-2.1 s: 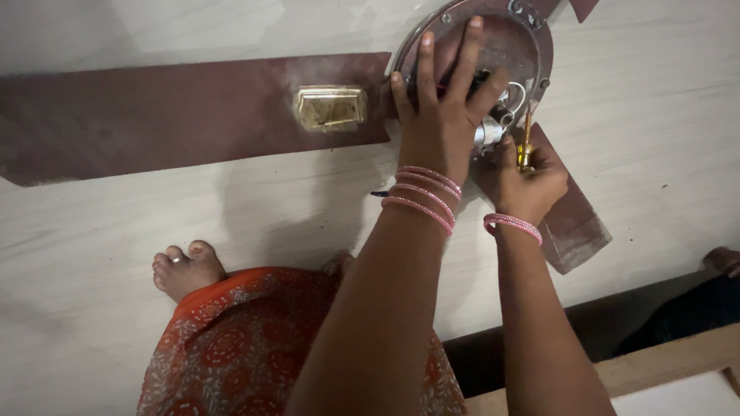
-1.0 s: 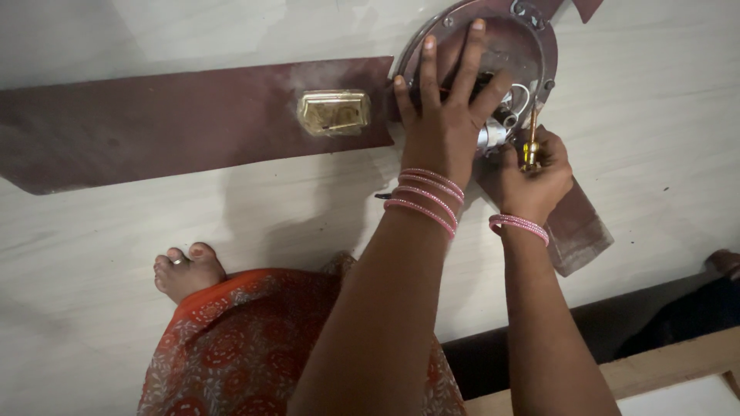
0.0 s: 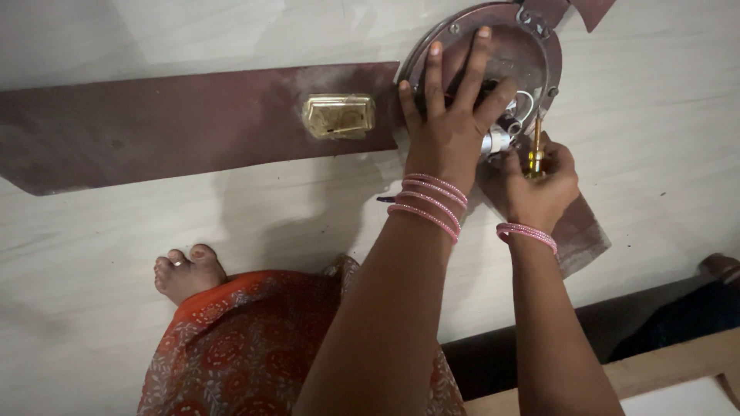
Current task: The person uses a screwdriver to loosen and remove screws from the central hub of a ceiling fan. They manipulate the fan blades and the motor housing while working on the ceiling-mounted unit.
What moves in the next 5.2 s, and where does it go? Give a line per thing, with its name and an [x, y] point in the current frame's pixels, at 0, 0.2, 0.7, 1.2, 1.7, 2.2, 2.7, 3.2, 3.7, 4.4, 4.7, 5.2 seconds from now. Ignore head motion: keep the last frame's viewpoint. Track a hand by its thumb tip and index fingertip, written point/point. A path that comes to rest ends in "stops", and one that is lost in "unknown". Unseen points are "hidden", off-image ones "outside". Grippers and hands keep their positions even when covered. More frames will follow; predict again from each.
yellow-handled screwdriver: [536, 150] [536, 152] [536, 150] [534, 152] [462, 224] [492, 220] [543, 161] [575, 147] [593, 81] [576, 48] [572, 56] [592, 43]
left hand: [469, 124]/[511, 84] [470, 122]/[512, 80] [468, 125]/[512, 81] [470, 123]/[513, 81] [457, 115]/[512, 77] [463, 126]/[512, 83] [473, 127]/[509, 88] [471, 122]/[511, 89] [469, 126]/[509, 92] [463, 130]/[513, 84] [459, 137]/[516, 87] [474, 118]/[514, 82]
right hand: [510, 151]/[532, 152] [513, 145]/[528, 152] [516, 145]/[532, 152] [511, 148]/[524, 154] [432, 210]/[443, 201] [476, 213]/[484, 206] [494, 174]/[546, 140] [574, 151]/[567, 152] [598, 87]/[603, 75] [576, 62]/[583, 54] [581, 54]/[573, 35] [617, 26]/[613, 46]

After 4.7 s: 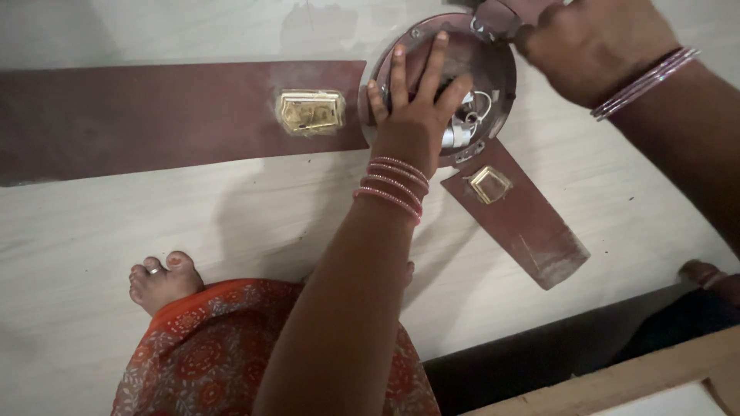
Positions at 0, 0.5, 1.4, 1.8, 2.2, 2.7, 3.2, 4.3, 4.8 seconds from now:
yellow-handled screwdriver: [515, 40] [535, 32] [542, 30] [548, 35] [556, 22] [561, 16] [558, 13] [562, 28] [527, 11]
left hand: [421, 127]/[470, 76] [434, 108]/[467, 71] [430, 107]/[470, 68] [435, 102]/[472, 65] [434, 101]/[473, 64] [431, 100]/[474, 63] [432, 101]/[473, 65] [421, 108]/[470, 61] [419, 111]/[468, 61]
right hand: [522, 37]/[513, 21] [554, 13]/[554, 34] [546, 42]/[541, 24] [560, 20]/[575, 31] [543, 39]/[567, 2] [553, 31]/[561, 6] [557, 24]/[565, 5] [573, 49]/[574, 23] [501, 12]/[530, 12]

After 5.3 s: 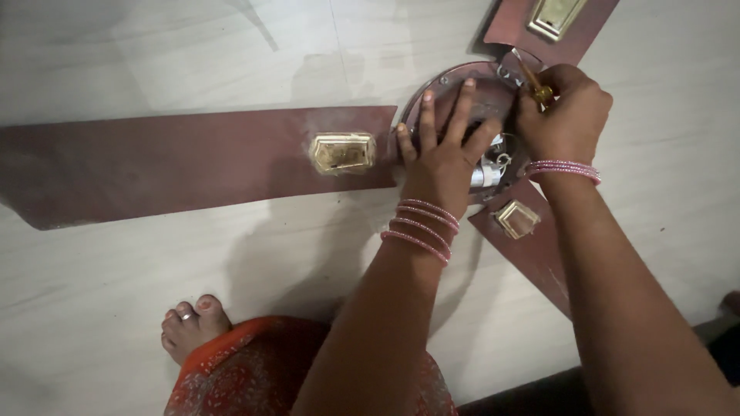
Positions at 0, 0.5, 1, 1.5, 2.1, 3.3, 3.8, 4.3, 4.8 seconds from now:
yellow-handled screwdriver: [538, 88] [536, 84] [539, 87] [542, 85] [543, 81] [544, 103] [595, 119] [614, 132] [546, 102]
small metal screw: hidden hidden [522, 82] [523, 80] hidden hidden [556, 124] [564, 122] [564, 122]
right hand: [526, 94]/[539, 80] [527, 90]/[538, 71] [526, 90]/[537, 73] [525, 90]/[539, 67] [521, 84]/[543, 73] [540, 103]/[541, 86] [560, 120]/[567, 113] [605, 124]/[600, 126] [531, 103]/[539, 82]

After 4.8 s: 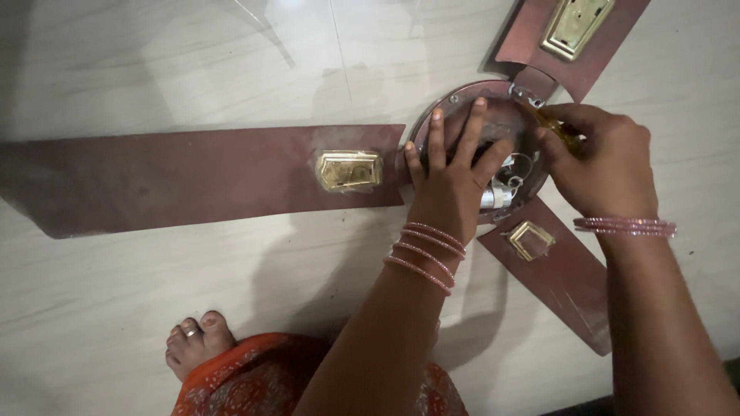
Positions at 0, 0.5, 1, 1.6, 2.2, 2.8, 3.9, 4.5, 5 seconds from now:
yellow-handled screwdriver: [557, 128] [543, 109] hidden hidden hidden hidden [553, 100] [556, 100] [558, 97]
right hand: [542, 129]/[550, 108] [549, 117]/[548, 103] [538, 97]/[563, 86] [553, 96]/[566, 99] [544, 100]/[550, 121] [547, 101]/[556, 90] [544, 107]/[545, 103] [556, 95]/[574, 105] [565, 108]/[553, 84]

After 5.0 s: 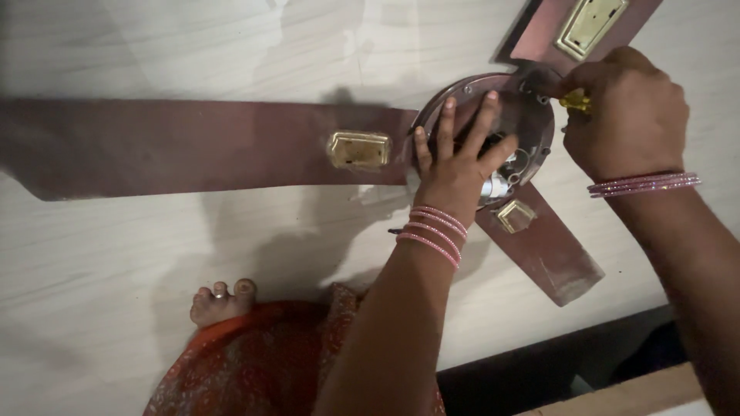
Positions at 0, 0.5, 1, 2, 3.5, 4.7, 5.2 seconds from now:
yellow-handled screwdriver: [572, 101] [561, 108] [582, 95] [538, 81] [536, 85] [545, 88] [549, 96]
left hand: [474, 175]/[515, 145] [463, 174]/[516, 144] [469, 174]/[513, 145] [460, 175]/[510, 139] [448, 177]/[503, 141] [452, 183]/[509, 138] [457, 190]/[510, 142]
right hand: [577, 112]/[570, 88] [561, 111]/[573, 112] [565, 111]/[572, 102] [524, 95]/[530, 87] [514, 99]/[529, 89] [518, 101]/[536, 88] [519, 100]/[538, 91]

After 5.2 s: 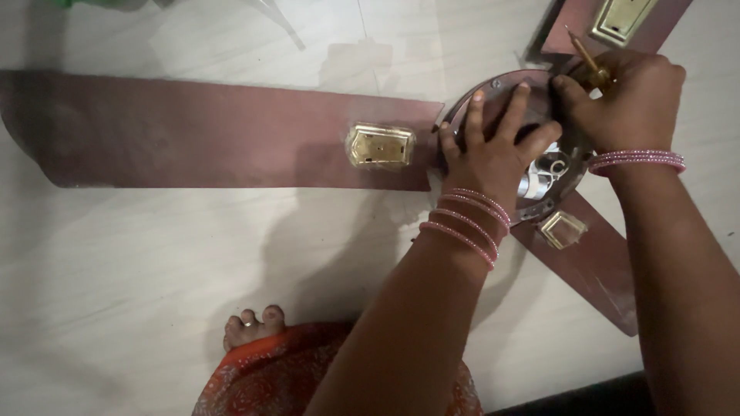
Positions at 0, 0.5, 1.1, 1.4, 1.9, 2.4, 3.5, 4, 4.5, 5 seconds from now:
yellow-handled screwdriver: [595, 72] [603, 69] [597, 76] [592, 78] [602, 78] [609, 76] [691, 108] [641, 114] [618, 71] [712, 116]
small metal screw: hidden hidden hidden hidden [562, 79] [566, 83] [637, 113] [632, 113] [627, 113] [621, 113]
left hand: [497, 187]/[554, 129] [496, 180]/[557, 127] [494, 180]/[558, 128] [497, 183]/[559, 132] [489, 177]/[560, 130] [488, 191]/[558, 131] [488, 170]/[558, 131] [498, 169]/[557, 135] [521, 167]/[561, 131] [494, 167]/[559, 131]
right hand: [561, 80]/[582, 70] [565, 82]/[585, 71] [558, 87]/[584, 76] [563, 91]/[576, 73] [563, 88]/[586, 76] [580, 89]/[596, 77] [655, 101]/[655, 101] [608, 110]/[617, 106] [596, 80]/[593, 54] [681, 105]/[685, 103]

